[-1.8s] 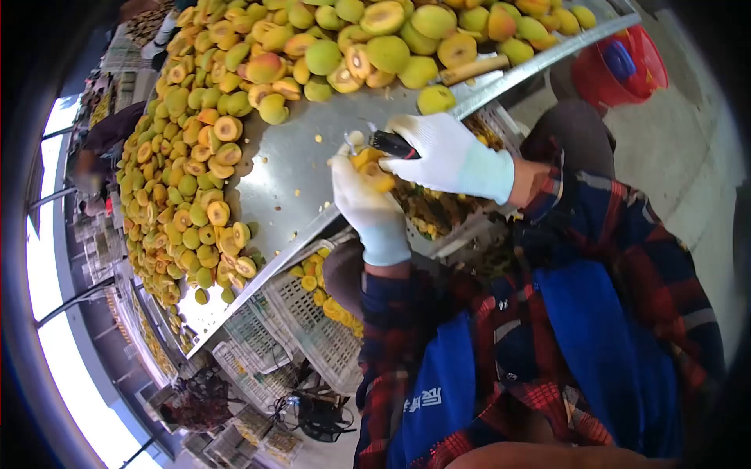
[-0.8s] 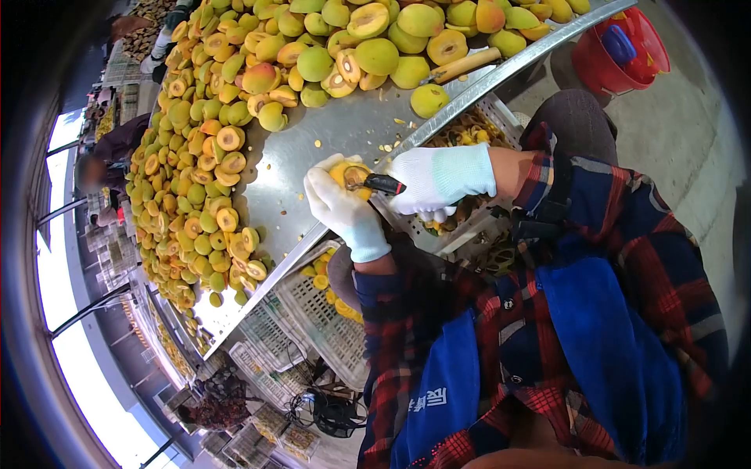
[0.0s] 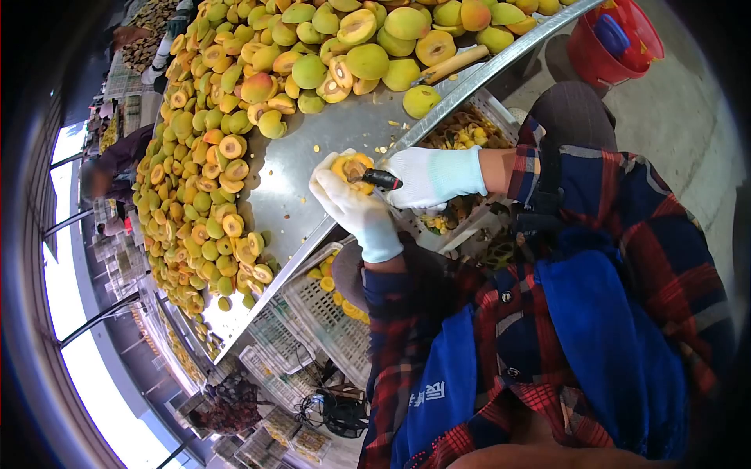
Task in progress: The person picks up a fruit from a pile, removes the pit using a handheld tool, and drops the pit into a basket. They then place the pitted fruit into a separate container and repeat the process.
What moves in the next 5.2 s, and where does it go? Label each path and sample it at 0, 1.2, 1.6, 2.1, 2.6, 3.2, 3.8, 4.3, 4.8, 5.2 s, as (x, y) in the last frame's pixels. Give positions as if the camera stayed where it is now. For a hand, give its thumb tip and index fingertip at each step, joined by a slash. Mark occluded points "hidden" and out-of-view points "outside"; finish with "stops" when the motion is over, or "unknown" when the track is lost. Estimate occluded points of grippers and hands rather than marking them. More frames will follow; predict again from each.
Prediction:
black-handled pitting tool: (378, 178) (420, 211) (425, 191) (392, 160) (378, 179) (390, 174) (381, 195) (428, 164) (418, 169) (393, 172)
yellow peach half: (352, 172) (313, 211) hidden hidden hidden hidden hidden hidden hidden hidden
yellow-green peach half: (271, 124) (271, 124) (271, 124) (289, 137) (352, 175) (365, 169) (355, 175) (297, 277) hidden hidden
yellow peach half: (236, 170) (236, 170) (236, 170) (236, 170) (236, 170) (236, 170) (236, 170) (236, 170) (236, 168) (260, 174)
left hand: (332, 171)/(340, 157) (276, 221)/(293, 196) (275, 178)/(250, 175) (266, 140)/(287, 128) (307, 181)/(332, 144) (315, 162)/(365, 143) (302, 175)/(346, 147) (273, 259)/(262, 254) (242, 169)/(228, 170) (252, 175)/(247, 170)
right hand: (395, 203)/(411, 203) (443, 216)/(443, 204) (447, 195)/(447, 185) (404, 177)/(414, 161) (388, 197)/(399, 177) (404, 196)/(420, 196) (388, 223)/(407, 236) (441, 177)/(449, 160) (431, 181)/(441, 165) (404, 190)/(413, 169)

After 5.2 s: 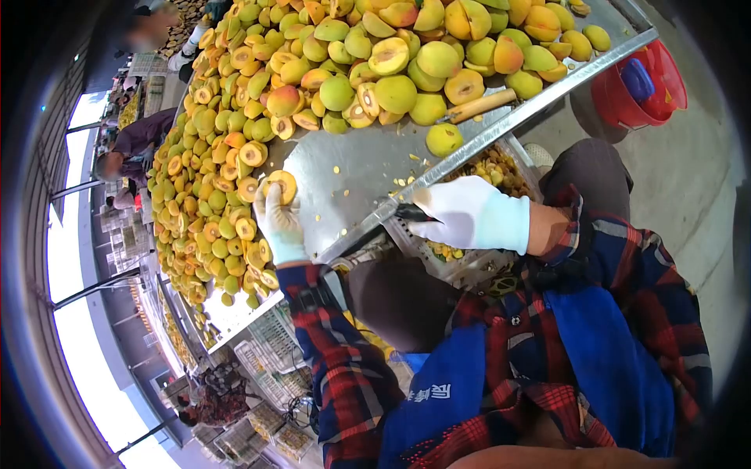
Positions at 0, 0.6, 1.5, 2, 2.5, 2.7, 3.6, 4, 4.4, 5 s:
black-handled pitting tool: (410, 212) (382, 234) (385, 223) (390, 229) (396, 239) (391, 245) (448, 209) (440, 205) (391, 234) (383, 232)
yellow peach half: (279, 188) (359, 233) (359, 222) (364, 227) (374, 231) (366, 226) hidden hidden hidden hidden
yellow peach half: (265, 250) (265, 250) (265, 250) (265, 250) (265, 250) (265, 250) (265, 250) (264, 243) (282, 229) (358, 228)
left hand: (271, 188)/(267, 182) (346, 227)/(337, 208) (324, 222)/(347, 198) (335, 219)/(348, 205) (337, 209)/(374, 204) (327, 216)/(358, 202) (274, 286)/(283, 283) (265, 238)/(258, 252) (285, 224)/(274, 215) (327, 229)/(339, 202)
right hand: (417, 232)/(428, 212) (386, 257)/(403, 258) (394, 240)/(406, 226) (396, 252)/(418, 249) (404, 262)/(424, 272) (396, 267)/(416, 283) (460, 226)/(470, 210) (446, 222)/(460, 205) (399, 253)/(406, 227) (390, 251)/(402, 231)

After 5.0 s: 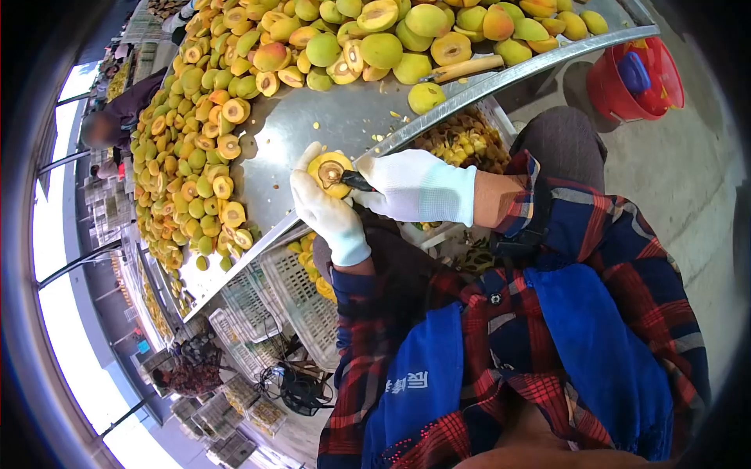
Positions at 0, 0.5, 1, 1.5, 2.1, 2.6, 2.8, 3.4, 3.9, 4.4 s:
black-handled pitting tool: (356, 181) (355, 178) (363, 186) (362, 187) (413, 195) (410, 162) (404, 181) (362, 180) (366, 169) (366, 180)
yellow peach half: (330, 175) (330, 174) (338, 173) (344, 177) (280, 224) hidden hidden hidden hidden hidden
yellow peach half: (232, 215) (232, 215) (232, 215) (232, 215) (232, 215) (230, 213) (235, 202) (312, 167) (334, 166) (343, 165)
left hand: (297, 173)/(314, 148) (295, 165)/(320, 149) (296, 166)/(330, 151) (301, 156)/(345, 149) (251, 223)/(269, 203) (232, 212)/(219, 222) (240, 202)/(223, 205) (294, 168)/(304, 156) (301, 158)/(326, 141) (302, 161)/(332, 149)
right hand: (362, 200)/(375, 181) (361, 200)/(380, 214) (366, 204)/(387, 213) (370, 209)/(390, 229) (401, 199)/(411, 211) (411, 178)/(427, 168) (408, 195)/(417, 176) (369, 200)/(376, 178) (372, 189)/(385, 170) (371, 203)/(379, 197)

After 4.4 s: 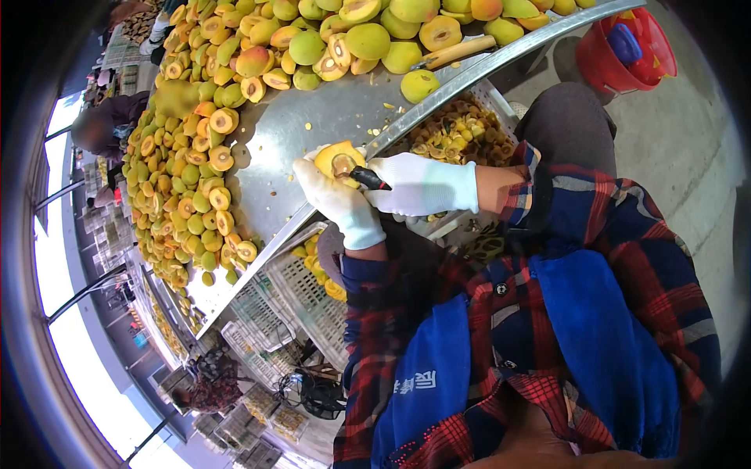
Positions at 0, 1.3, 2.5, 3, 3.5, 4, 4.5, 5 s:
black-handled pitting tool: (366, 177) (374, 203) (379, 183) (355, 145) (376, 178) (373, 176) (381, 188) (383, 205)
yellow peach half: (340, 164) (349, 178) hidden hidden hidden hidden hidden hidden
yellow peach half: (245, 251) (245, 251) (244, 220) (348, 177) (334, 166) (347, 169) (356, 179) (353, 181)
left hand: (297, 165)/(327, 149) (299, 174)/(341, 154) (248, 216)/(234, 214) (321, 173)/(328, 150) (308, 162)/(320, 143) (326, 163)/(334, 151) (314, 166)/(344, 153) (309, 170)/(342, 152)
right hand: (374, 200)/(381, 193) (387, 232)/(401, 242) (391, 198)/(394, 176) (359, 170)/(357, 139) (385, 193)/(396, 177) (384, 193)/(398, 187) (389, 219)/(407, 223) (394, 240)/(406, 249)

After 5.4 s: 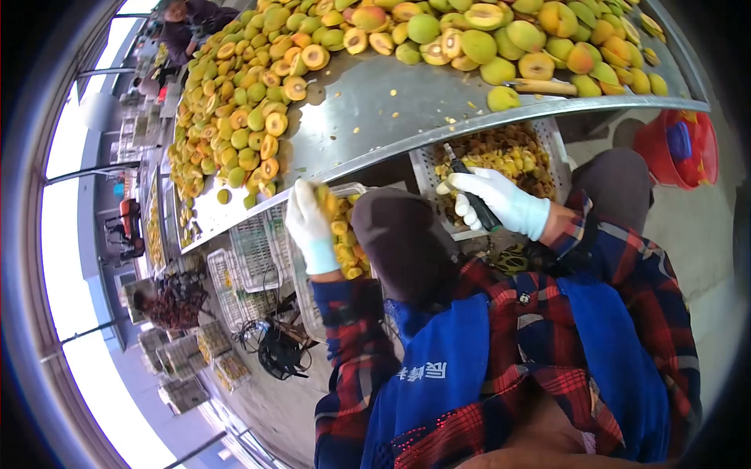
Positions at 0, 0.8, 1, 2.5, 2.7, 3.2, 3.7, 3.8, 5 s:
black-handled pitting tool: (461, 171) (438, 176) (432, 139) (450, 154) (455, 161) (454, 156) (453, 193) (482, 185) (429, 153)
yellow peach half: (269, 169) (282, 159) (338, 150) (432, 143) (437, 150) (429, 136) (412, 133) (356, 155) hidden
orange peach half: hidden hidden (275, 164) (275, 164) (275, 164) (275, 164) (275, 164) (275, 164) (392, 137)
left hand: (297, 183)/(312, 180) (282, 154)/(273, 153) (329, 141)/(339, 126) (401, 121)/(436, 119) (412, 121)/(441, 128) (405, 117)/(425, 107) (375, 119)/(419, 110) (322, 148)/(352, 136) (351, 123)/(387, 113)
right hand: (454, 179)/(443, 193) (429, 192)/(428, 191) (422, 159)/(424, 151) (457, 168)/(465, 155) (465, 172)/(473, 158) (448, 179)/(460, 184) (448, 200)/(453, 219) (488, 195)/(498, 182) (428, 173)/(437, 151)

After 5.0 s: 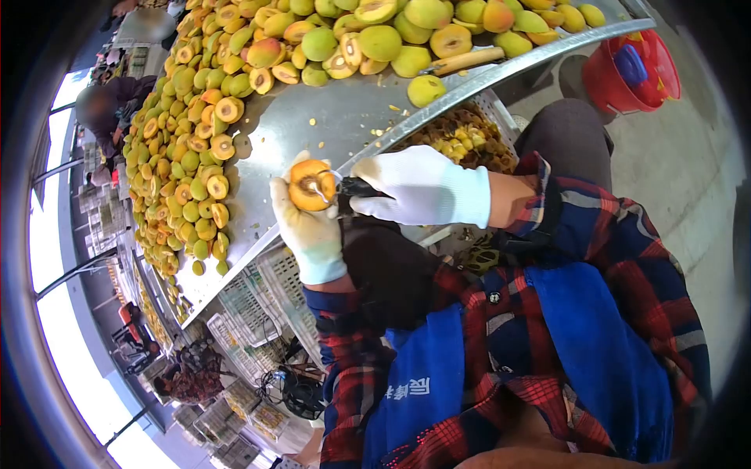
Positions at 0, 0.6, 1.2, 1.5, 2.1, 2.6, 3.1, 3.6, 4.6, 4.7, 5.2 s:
black-handled pitting tool: (354, 188) (371, 182) (377, 177) (376, 166) (379, 167) (377, 174) (367, 169) (373, 176) (396, 180) (401, 183) (377, 182)
orange peach half: (311, 185) (346, 174) (352, 172) (348, 160) (351, 162) (348, 159) (327, 171) (344, 175) (372, 189) (379, 192) (350, 175)
left hand: (268, 184)/(302, 157) (313, 173)/(328, 154) (314, 164)/(337, 154) (314, 155)/(334, 138) (315, 153)/(333, 143) (324, 147)/(328, 149) (286, 177)/(311, 143) (296, 173)/(333, 145) (345, 157)/(376, 162) (357, 159)/(385, 174) (329, 169)/(331, 150)
right hand: (360, 211)/(362, 182) (374, 199)/(384, 179) (386, 197)/(402, 186) (377, 190)/(398, 197) (379, 181)/(398, 174) (374, 191)/(386, 190) (369, 187)/(376, 166) (381, 191)/(386, 171) (413, 182)/(406, 169) (418, 185)/(415, 173) (382, 207)/(398, 213)

